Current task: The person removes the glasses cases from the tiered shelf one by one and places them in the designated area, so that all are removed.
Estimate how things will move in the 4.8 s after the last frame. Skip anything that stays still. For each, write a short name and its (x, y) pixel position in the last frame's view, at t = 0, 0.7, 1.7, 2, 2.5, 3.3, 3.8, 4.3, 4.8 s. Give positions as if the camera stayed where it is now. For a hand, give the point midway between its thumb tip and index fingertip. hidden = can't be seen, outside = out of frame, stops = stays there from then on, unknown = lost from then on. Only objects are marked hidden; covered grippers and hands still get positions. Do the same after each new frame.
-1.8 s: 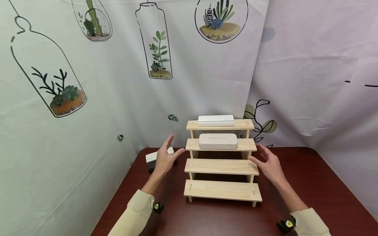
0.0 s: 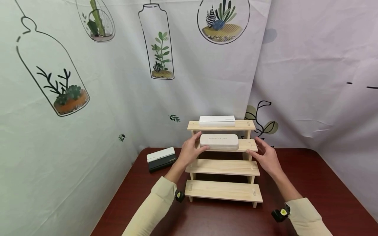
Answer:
beige rounded glasses case: (219, 142) (219, 141) (220, 142) (220, 142) (220, 142) (218, 141) (212, 140) (206, 141) (196, 142)
left hand: (203, 140) (203, 140) (204, 141) (204, 141) (205, 142) (201, 141) (196, 141) (188, 142) (179, 144)

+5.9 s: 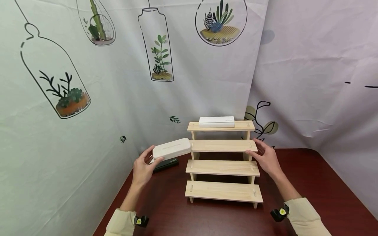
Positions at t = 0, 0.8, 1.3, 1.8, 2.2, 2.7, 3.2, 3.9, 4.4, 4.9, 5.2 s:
beige rounded glasses case: (172, 149) (164, 157) (164, 164) (164, 169) (164, 171) stops
left hand: (155, 153) (148, 161) (148, 168) (148, 172) (149, 173) (149, 175) stops

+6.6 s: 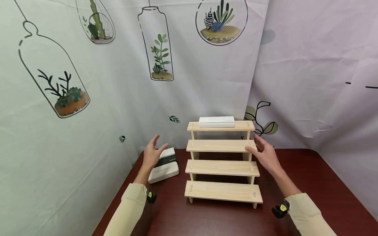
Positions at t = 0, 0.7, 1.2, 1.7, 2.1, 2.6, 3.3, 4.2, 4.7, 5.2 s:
left hand: (159, 140) (180, 125) (195, 121) (201, 120) (202, 121) (201, 121) (201, 122) (201, 121) (200, 122) (197, 123)
right hand: (251, 142) (249, 131) (250, 127) stops

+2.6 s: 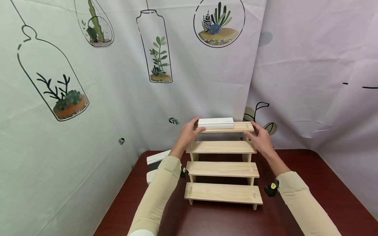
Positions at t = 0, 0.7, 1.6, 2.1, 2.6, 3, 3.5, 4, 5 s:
white rectangular glasses case: (216, 123) (216, 123) (215, 123) (215, 124) (213, 125) (210, 127) (202, 131) (190, 137) (172, 151)
left hand: (200, 122) (200, 123) (200, 123) (199, 123) (196, 125) (192, 127) (183, 131) (172, 139) (152, 155)

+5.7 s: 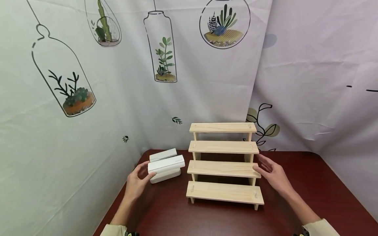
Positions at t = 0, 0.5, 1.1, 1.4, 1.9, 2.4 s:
white rectangular glasses case: (167, 165) (166, 175) (166, 181) stops
left hand: (148, 169) (148, 179) (149, 183) (148, 185) (148, 186) (148, 188)
right hand: (256, 162) (258, 166) (264, 168) (265, 168) (270, 170) (273, 171)

